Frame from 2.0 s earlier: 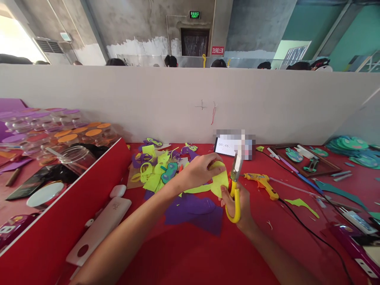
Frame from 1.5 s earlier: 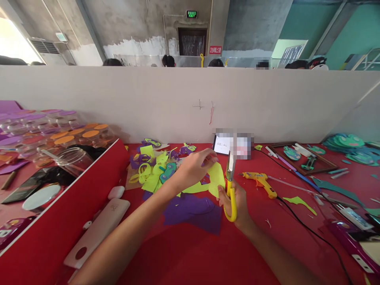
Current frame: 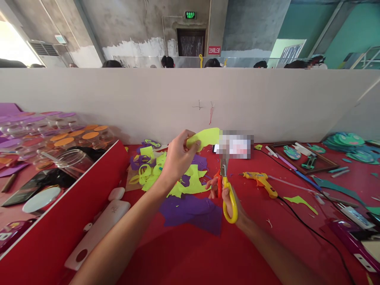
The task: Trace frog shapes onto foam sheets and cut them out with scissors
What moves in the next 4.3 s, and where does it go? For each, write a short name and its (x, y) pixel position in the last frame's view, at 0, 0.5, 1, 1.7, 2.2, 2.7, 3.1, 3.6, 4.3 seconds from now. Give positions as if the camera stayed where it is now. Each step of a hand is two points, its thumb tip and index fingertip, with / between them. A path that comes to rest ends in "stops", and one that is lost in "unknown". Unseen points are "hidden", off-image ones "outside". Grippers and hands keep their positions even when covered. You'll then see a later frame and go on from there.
yellow and orange scissors: (225, 178) (228, 180) (229, 179) (229, 179) (228, 179) (225, 180) (223, 181) (220, 182) (218, 184)
lime green foam piece: (205, 138) (209, 144) (213, 148) (213, 148) (210, 147) (205, 144) (201, 143) (197, 142) (194, 141)
left hand: (198, 144)/(197, 143) (201, 146)/(200, 148) (205, 150)/(205, 152) (205, 151)/(206, 153) (203, 148)/(202, 151) (199, 144)/(197, 147) (197, 141)/(187, 147) (194, 138)/(183, 145) (192, 137)/(178, 144)
right hand: (226, 188)/(213, 185) (228, 189)/(215, 188) (227, 186)/(216, 187) (228, 185)/(219, 190) (226, 186)/(219, 192) unknown

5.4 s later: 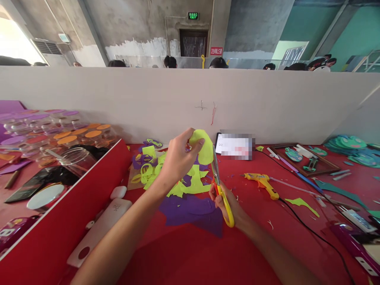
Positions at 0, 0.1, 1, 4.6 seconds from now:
lime green foam piece: (204, 146) (206, 148) (207, 149) (216, 156)
left hand: (202, 140)/(190, 147) (205, 143)/(194, 149) (206, 142)/(195, 150) (216, 156)/(203, 162)

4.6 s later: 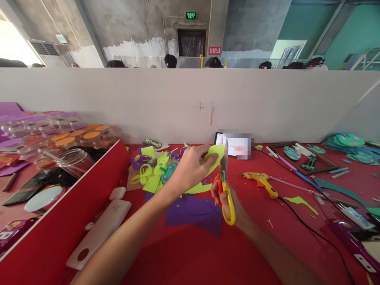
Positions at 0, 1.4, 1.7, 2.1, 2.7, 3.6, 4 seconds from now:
lime green foam piece: (214, 156) (207, 151) (207, 151) (202, 149) (196, 142) (203, 139) (204, 141)
left hand: (215, 156)/(202, 162) (209, 151)/(207, 148) (210, 151)/(207, 148) (206, 149)/(203, 139) (202, 141)/(197, 128) (215, 143)/(211, 146) (212, 148)/(209, 155)

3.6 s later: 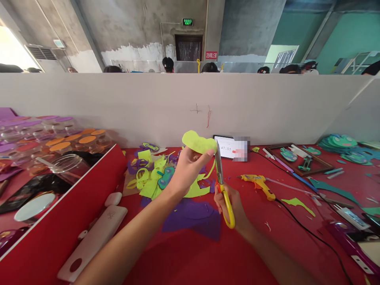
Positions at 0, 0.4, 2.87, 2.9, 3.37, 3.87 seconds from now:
left hand: (211, 147)/(207, 150) (209, 152)/(205, 159) (209, 155)/(203, 163) (209, 154)/(204, 163) (207, 152)/(202, 161) (205, 150)/(198, 160)
right hand: (216, 192)/(218, 198) (217, 195)/(210, 196) (217, 193)/(215, 197) stops

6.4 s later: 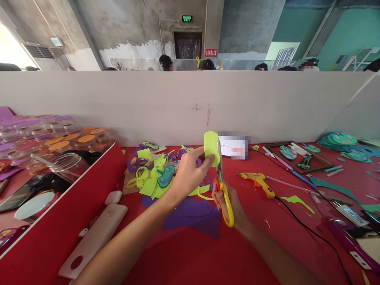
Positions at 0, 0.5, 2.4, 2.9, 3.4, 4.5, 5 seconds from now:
lime green foam piece: (211, 147) (210, 147) (209, 147) (210, 148) (211, 152) (215, 158) (210, 157)
left hand: (211, 157)/(206, 166) (210, 151)/(201, 162) (205, 150)/(200, 160) (206, 151)/(199, 161) (209, 150)/(202, 161) (211, 154)/(204, 164) (206, 150)/(197, 161)

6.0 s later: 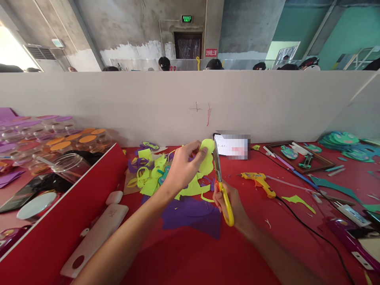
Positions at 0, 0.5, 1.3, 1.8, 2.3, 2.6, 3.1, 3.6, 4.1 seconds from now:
lime green foam piece: (207, 157) (206, 156) (203, 150) (198, 145) (196, 144) (201, 143) (200, 145) (202, 143) (201, 140)
left hand: (205, 149)/(195, 159) (206, 148)/(196, 159) (203, 146)/(196, 158) (199, 142)/(195, 152) (197, 142)/(195, 140) (201, 142)/(194, 144) (199, 142)/(198, 143) (187, 135)/(196, 145) (202, 144)/(197, 145)
right hand: (213, 190)/(217, 196) (214, 190)/(214, 195) (214, 190)/(216, 197) (212, 190)/(216, 198) (216, 191)/(212, 195) (213, 191)/(210, 196) (210, 191)/(208, 198) (215, 189)/(210, 194) (216, 190)/(211, 195)

